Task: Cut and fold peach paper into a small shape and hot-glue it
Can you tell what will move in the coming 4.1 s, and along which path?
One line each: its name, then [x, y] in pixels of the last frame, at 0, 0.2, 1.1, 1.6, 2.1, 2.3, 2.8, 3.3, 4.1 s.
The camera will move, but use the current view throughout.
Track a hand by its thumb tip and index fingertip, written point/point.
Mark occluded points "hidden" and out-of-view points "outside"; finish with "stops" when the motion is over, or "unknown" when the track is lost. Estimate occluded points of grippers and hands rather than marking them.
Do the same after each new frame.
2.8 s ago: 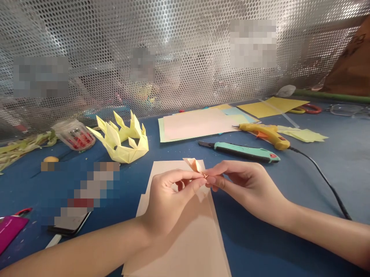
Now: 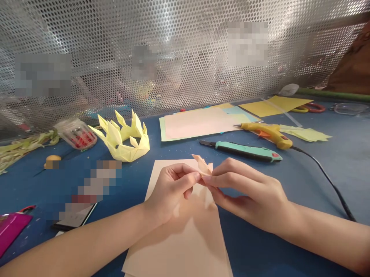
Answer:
left hand: [202, 175]/[203, 185] [201, 174]/[197, 187] [199, 169]/[202, 181] [199, 167]/[201, 181] [200, 167]/[206, 176] [200, 167]/[204, 181] [207, 169]/[206, 176] [205, 172]/[204, 177] [208, 179]/[197, 189]
right hand: [213, 184]/[203, 187] [214, 187]/[199, 189] [215, 182]/[201, 176] [215, 188]/[201, 182] [217, 185]/[203, 183] [223, 189]/[201, 184] [225, 189]/[199, 182] [221, 195]/[205, 196] [220, 201]/[204, 199]

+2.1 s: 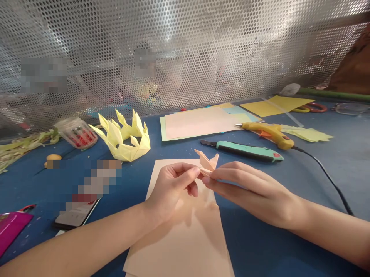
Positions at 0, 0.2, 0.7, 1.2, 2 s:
small folded peach paper shape: [207, 164] [207, 166] [206, 164] [206, 166] [202, 170]
left hand: [202, 167]/[208, 176] [202, 167]/[206, 181] [209, 169]/[208, 176] [207, 171]/[206, 177] [210, 179]/[199, 188]
right hand: [220, 185]/[206, 183] [225, 189]/[203, 184] [228, 189]/[201, 182] [224, 195]/[207, 196] [222, 201]/[206, 199]

